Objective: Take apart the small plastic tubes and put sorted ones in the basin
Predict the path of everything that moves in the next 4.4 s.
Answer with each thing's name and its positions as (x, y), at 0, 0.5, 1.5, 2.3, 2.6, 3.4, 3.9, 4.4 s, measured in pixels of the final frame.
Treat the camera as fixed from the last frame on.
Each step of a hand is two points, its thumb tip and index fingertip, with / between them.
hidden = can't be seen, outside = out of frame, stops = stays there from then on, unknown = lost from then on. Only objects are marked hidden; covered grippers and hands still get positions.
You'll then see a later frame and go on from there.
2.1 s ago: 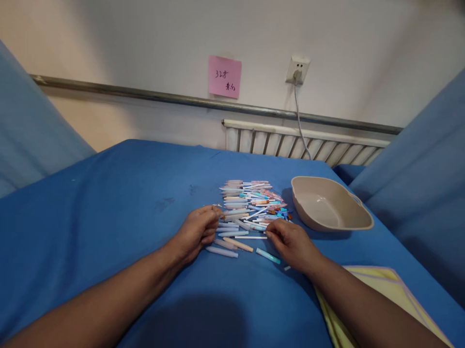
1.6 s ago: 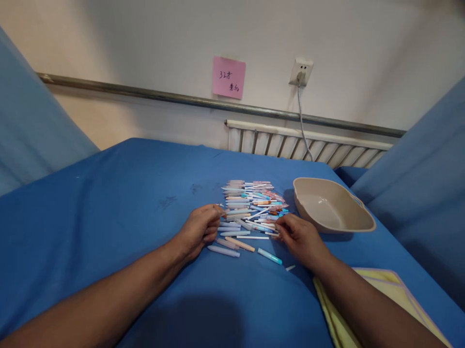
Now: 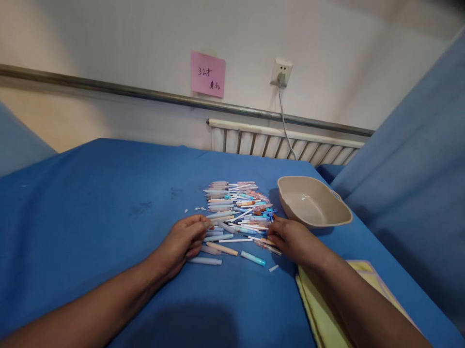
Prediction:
translucent grey pen tip barrel: hidden hidden (224, 235) (220, 233) (222, 236) (218, 251) (220, 255) (214, 246)
pale lavender plastic pen tube: hidden hidden hidden hidden (247, 230) (236, 251) (237, 256) (266, 227)
left hand: (214, 223)/(207, 230) (215, 224)/(208, 231) (226, 235)/(218, 242) (226, 233)/(216, 240) (227, 237)/(219, 243) (228, 252)/(226, 259) (226, 259)/(227, 263) (224, 248)/(220, 255)
right hand: (271, 236)/(271, 241) (268, 231)/(266, 227) (254, 236)/(255, 237) (260, 225)/(256, 222) (250, 234)/(243, 237) (242, 256)/(236, 258) (242, 256)/(244, 270) (266, 230)/(263, 229)

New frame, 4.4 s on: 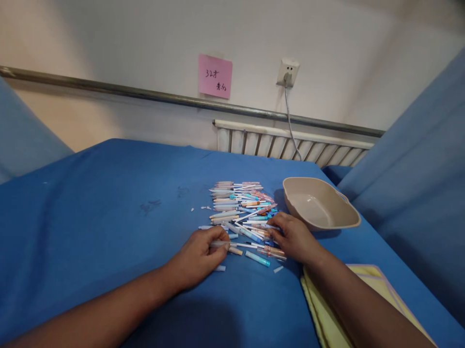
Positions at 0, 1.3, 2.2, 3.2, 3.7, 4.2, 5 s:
translucent grey pen tip barrel: (219, 244) (219, 241) (219, 244) (225, 248) (227, 250) (225, 250) (218, 237)
light blue plastic pen tube: hidden (245, 239) (244, 245) (249, 248) (243, 251) (243, 250) (262, 215)
left hand: (229, 246)/(226, 253) (230, 242)/(228, 247) (230, 244)/(229, 250) (237, 249)/(237, 253) (238, 252)/(238, 257) (238, 253)/(232, 262) (231, 235)/(231, 237)
right hand: (271, 230)/(268, 229) (251, 243)/(247, 242) (252, 247)/(249, 249) (249, 254)/(245, 252) (248, 251)/(247, 258) (247, 252)/(245, 258) (265, 222)/(262, 224)

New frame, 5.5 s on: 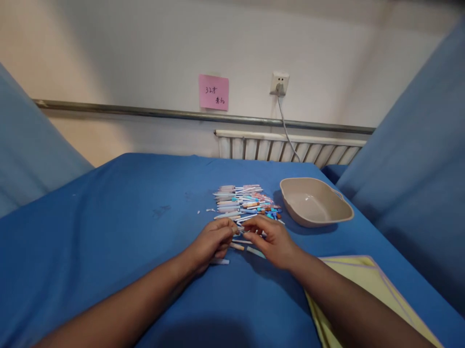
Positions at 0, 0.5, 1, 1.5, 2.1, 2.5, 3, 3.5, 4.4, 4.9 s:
translucent grey pen tip barrel: (237, 229) (251, 226) (249, 229) (232, 220) (231, 222) (231, 224) (231, 225) (232, 224) (228, 216) (211, 204)
left hand: (240, 231)/(233, 234) (259, 222)/(251, 233) (253, 225)/(248, 233) (235, 218)/(235, 223) (234, 222)/(225, 227) (235, 224)/(228, 229) (235, 222)/(233, 226) (237, 222)/(237, 225) (230, 219)/(233, 213) (211, 206)/(216, 202)
right hand: (248, 234)/(243, 229) (253, 232)/(252, 232) (249, 238)/(248, 227) (268, 228)/(266, 228) (260, 255)/(257, 253) (259, 256)/(254, 253) (258, 259)/(254, 255) (257, 259)/(254, 256) (262, 246)/(260, 246) (255, 265)/(251, 266)

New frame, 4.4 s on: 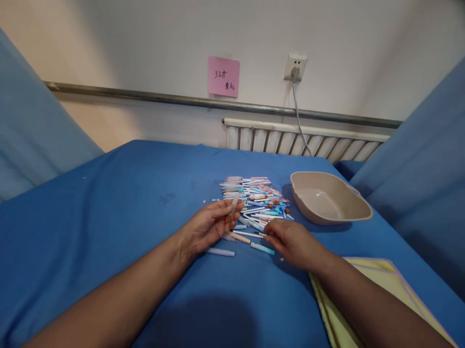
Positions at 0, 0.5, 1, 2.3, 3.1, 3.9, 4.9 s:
translucent grey pen tip barrel: (234, 206) (216, 192) (210, 191) (220, 194) (243, 224) (219, 200) (220, 203)
thin white pen refill: (248, 234) (248, 234) (248, 234) (248, 234) (248, 234) (248, 234) (257, 217)
left hand: (235, 209)/(239, 202) (216, 194)/(222, 190) (211, 193)/(216, 189) (222, 198)/(225, 197) (254, 233)/(255, 235) (234, 201)/(233, 206) (234, 204)/(231, 211)
right hand: (268, 238)/(266, 238) (260, 257)/(256, 258) (256, 249)/(250, 250) (271, 224)/(272, 228) (252, 230)/(260, 227) (261, 234)/(257, 234) (267, 221)/(262, 222)

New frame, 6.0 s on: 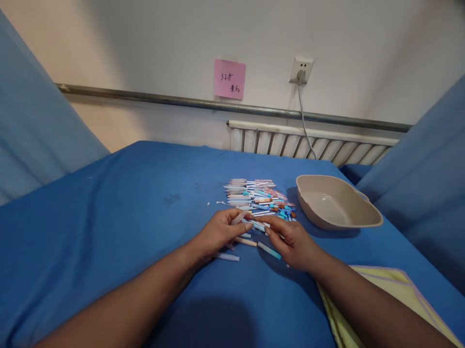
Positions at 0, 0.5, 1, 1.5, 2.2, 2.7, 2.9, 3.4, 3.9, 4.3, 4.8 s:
translucent grey pen tip barrel: (239, 218) (240, 222) (244, 226) (252, 243) (269, 255) (251, 243) (246, 250) (249, 253) stops
thin white pen refill: (259, 222) (260, 226) (260, 230) (267, 242) (280, 250) (268, 227) (267, 228) (267, 229) (265, 231) stops
left hand: (255, 225)/(253, 222) (241, 230)/(249, 233) (240, 232)/(247, 235) (260, 249)/(260, 254) (277, 256)/(272, 271) (265, 232)/(265, 243) (264, 233)/(267, 244) (267, 234)/(267, 245) (266, 233)/(268, 242) stops
right hand: (268, 233)/(254, 221) (272, 235)/(258, 226) (270, 238)/(256, 231) (267, 228)/(267, 234) (276, 215)/(257, 224) (269, 220)/(271, 225) (273, 217)/(275, 224) (264, 223)/(271, 233) (271, 217)/(274, 226) (270, 220)/(273, 227) (268, 220)/(274, 229)

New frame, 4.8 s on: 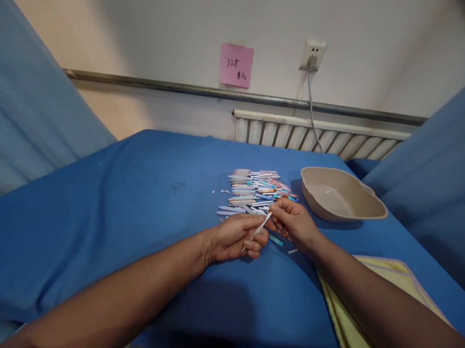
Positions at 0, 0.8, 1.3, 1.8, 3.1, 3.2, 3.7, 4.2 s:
translucent grey pen tip barrel: (254, 235) (244, 202) (256, 217) (258, 219) (254, 218) (255, 218) (255, 226) (253, 227)
teal-ended plastic pen tube: (275, 240) (266, 231) (284, 197) (282, 199) (289, 200) (287, 202) (274, 217) (270, 222)
thin white pen refill: (267, 219) (252, 193) (265, 210) (266, 213) (264, 211) (265, 212) hidden hidden
left hand: (268, 219)/(272, 229) (251, 203)/(249, 210) (261, 217)/(258, 227) (262, 218)/(260, 229) (260, 217)/(258, 229) (261, 219)/(260, 231) (255, 237)/(267, 217) (255, 235)/(267, 214)
right hand: (271, 206)/(275, 216) (272, 237)/(268, 233) (286, 193)/(284, 194) (282, 198)/(280, 196) (283, 197)/(284, 202) (278, 201)/(281, 206) (265, 220)/(266, 222) (264, 228)/(260, 226)

